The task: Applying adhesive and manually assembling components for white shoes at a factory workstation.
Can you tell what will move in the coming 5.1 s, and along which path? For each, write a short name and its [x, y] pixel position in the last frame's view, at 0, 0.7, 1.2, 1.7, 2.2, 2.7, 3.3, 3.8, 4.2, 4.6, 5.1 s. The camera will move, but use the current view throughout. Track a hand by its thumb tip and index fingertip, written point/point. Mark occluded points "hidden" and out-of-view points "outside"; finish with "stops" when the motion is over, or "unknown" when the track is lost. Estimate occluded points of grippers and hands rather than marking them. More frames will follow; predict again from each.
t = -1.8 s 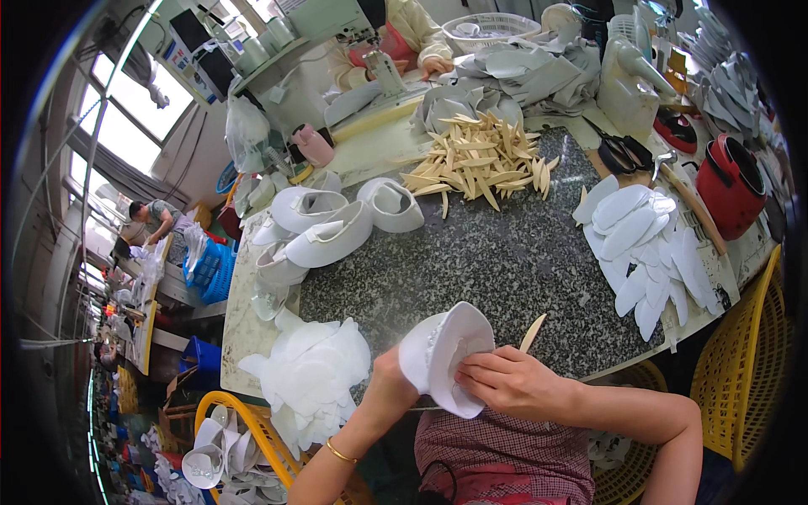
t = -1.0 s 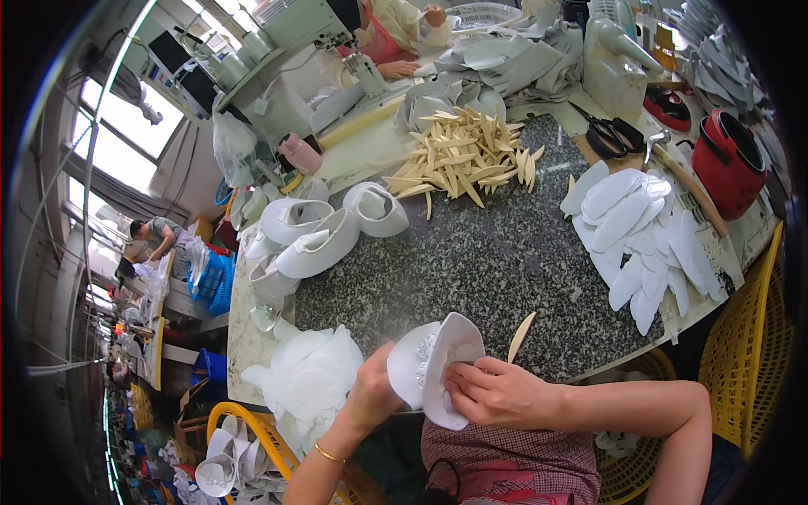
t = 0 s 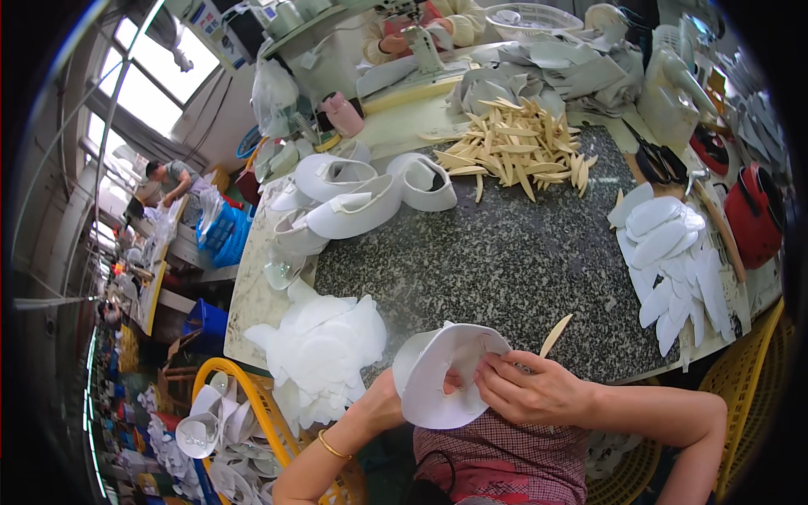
white shoe upper with rhinestone bow: [447, 374] [459, 383] [469, 362] [467, 357] [465, 353] [465, 339] [462, 338] [457, 386] [461, 371] [485, 333] [496, 369]
tan pointed strip: [555, 335] [555, 335] [547, 350] [479, 374] [479, 369] hidden hidden hidden hidden hidden hidden
left hand: [445, 400]/[454, 384] [450, 399]/[461, 381] [434, 393]/[440, 387] [436, 391]/[438, 386] [439, 390]/[443, 382] [443, 379]/[454, 369] [446, 382]/[469, 371] [435, 412]/[440, 406] [430, 399]/[432, 392] [477, 421]/[499, 400] [471, 422]/[491, 386]
right hand: [501, 391]/[492, 376] [537, 379]/[515, 373] [577, 340]/[569, 331] [483, 357]/[485, 348] [482, 352]/[490, 343] [490, 357]/[488, 343] [498, 350]/[495, 340] [503, 393]/[474, 378] [500, 401]/[484, 385] [535, 343]/[492, 337] [537, 393]/[510, 396]

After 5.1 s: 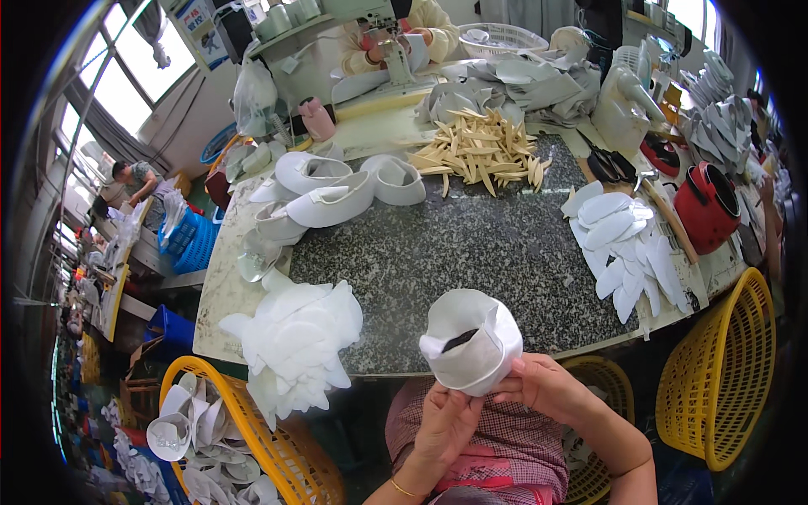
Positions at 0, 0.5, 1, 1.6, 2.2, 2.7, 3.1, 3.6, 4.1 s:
white shoe upper with rhinestone bow: [471, 341] [461, 357] [462, 361] [461, 362] [460, 362] [465, 364] stops
left hand: [453, 391]/[466, 361] [458, 404]/[454, 373] [468, 415]/[470, 387] [464, 412]/[470, 381] [455, 409]/[467, 385] [465, 413]/[466, 386] [466, 416]/[465, 389] [464, 419]/[463, 390] [470, 416]/[470, 388]
right hand: [512, 359]/[486, 368] [467, 369]/[480, 357] [465, 391]/[478, 380] [466, 386]/[476, 380] [481, 413]/[481, 392] [493, 424]/[489, 397] [479, 388]/[484, 391] [471, 398]/[479, 383] [491, 373]/[483, 350]

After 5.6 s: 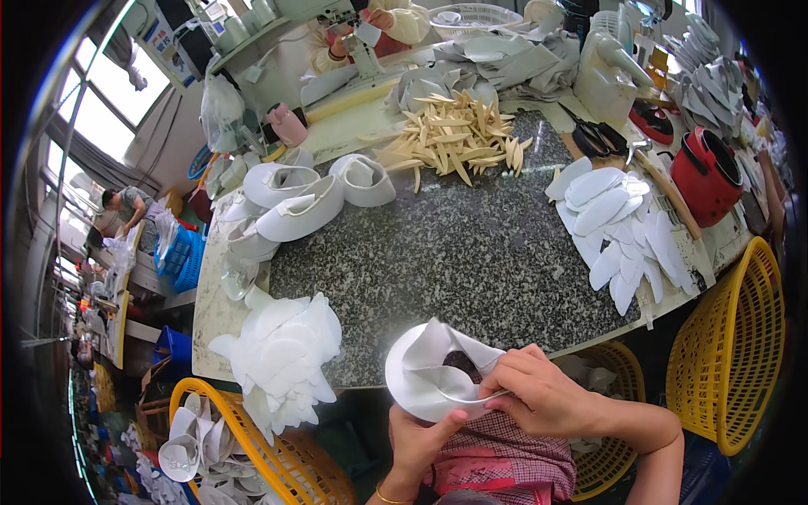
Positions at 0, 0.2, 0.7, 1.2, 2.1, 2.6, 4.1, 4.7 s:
white shoe upper with rhinestone bow: [438, 370] [438, 370] [429, 362] [426, 356] [430, 354] [436, 350] [438, 360] [445, 355]
left hand: [467, 410]/[451, 385] [467, 408]/[454, 380] [473, 403]/[456, 372] [455, 397]/[437, 364] [434, 394]/[421, 372] [441, 393]/[421, 369] [438, 398]/[425, 360] [450, 404]/[441, 372]
right hand: [489, 407]/[485, 395] [495, 402]/[489, 396] [473, 399]/[474, 385] [477, 387]/[472, 376] [459, 358]/[457, 319] [464, 383]/[464, 368] [461, 405]/[463, 378] [454, 391]/[460, 379]

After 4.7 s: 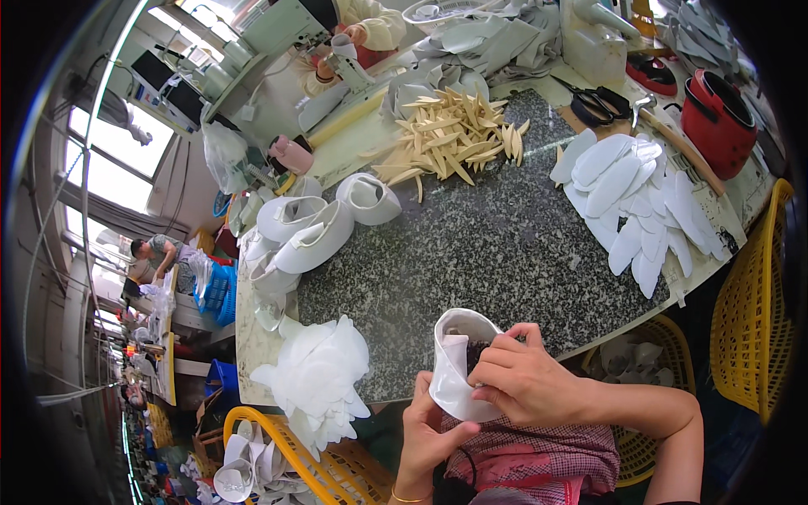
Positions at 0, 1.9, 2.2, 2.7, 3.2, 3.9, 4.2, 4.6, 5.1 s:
white shoe upper with rhinestone bow: [465, 364] [491, 338] [503, 339] [502, 344] [516, 333] [461, 338] [465, 327] [463, 326] [486, 362]
left hand: [474, 412]/[463, 380] [463, 402]/[436, 394] [467, 403]/[473, 395] [475, 400]/[477, 389] [469, 381]/[469, 367] [440, 377]/[435, 363] [448, 371]/[448, 352] [449, 366]/[444, 355] [460, 395]/[458, 388]
right hand: [476, 398]/[480, 386] [496, 392]/[490, 385] [527, 385]/[515, 381] [521, 388]/[512, 382] [503, 377]/[493, 365] [482, 364]/[462, 348] [493, 353]/[480, 342] [495, 347]/[484, 336] [521, 371]/[486, 370]

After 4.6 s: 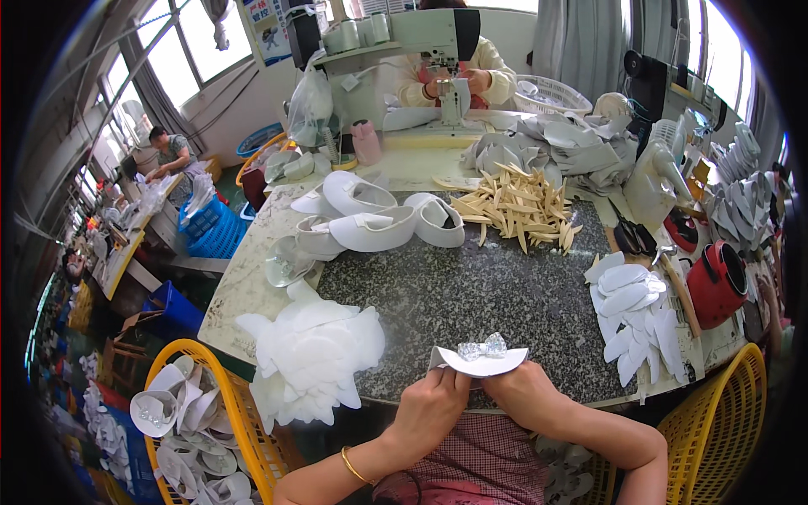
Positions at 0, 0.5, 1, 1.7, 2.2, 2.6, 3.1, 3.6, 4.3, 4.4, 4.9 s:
white shoe upper with rhinestone bow: [480, 359] [482, 397] [482, 409] [488, 384] [471, 373] [458, 416] [462, 450] [461, 466] [454, 471] [447, 467] [508, 453]
left hand: [455, 388]/[457, 376] [449, 417]/[451, 411] [448, 427]/[450, 419] [450, 408]/[457, 397] [469, 417]/[466, 395] [467, 466]/[459, 459] [462, 483]/[445, 488] [416, 477]/[438, 474] [419, 458]/[435, 461] [403, 456]/[423, 459] [463, 500]/[451, 466]
right hand: [496, 386]/[490, 374] [504, 415]/[479, 403] [506, 416]/[474, 402] [506, 411]/[490, 403] [494, 415]/[502, 388] [485, 466]/[489, 453] [492, 491]/[490, 488] outside outside outside/[534, 477] [519, 469]/[512, 457]

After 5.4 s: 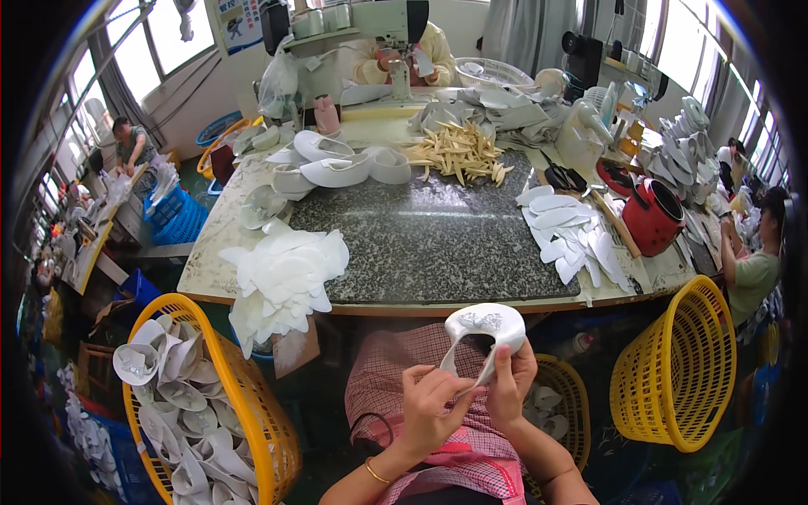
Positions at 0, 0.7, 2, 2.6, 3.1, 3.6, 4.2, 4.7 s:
white shoe upper with rhinestone bow: [484, 341] [469, 332] [523, 376] hidden hidden hidden hidden hidden
white shoe upper with strap: [388, 165] [388, 165] [388, 165] [388, 165] [383, 171] [434, 246] [425, 245] [425, 245]
left hand: [478, 392]/[470, 386] [464, 377]/[456, 374] [501, 366]/[494, 370] [410, 244]/[414, 230] [339, 180]/[335, 170] [330, 201]/[329, 191] [304, 288]/[300, 265] [309, 290]/[303, 262]
right hand: [504, 345]/[495, 340] [477, 349]/[471, 341] [533, 353]/[535, 369] [514, 324]/[510, 322] [403, 185]/[401, 180] [466, 223]/[451, 226] [339, 284]/[336, 275] [326, 301]/[322, 278]

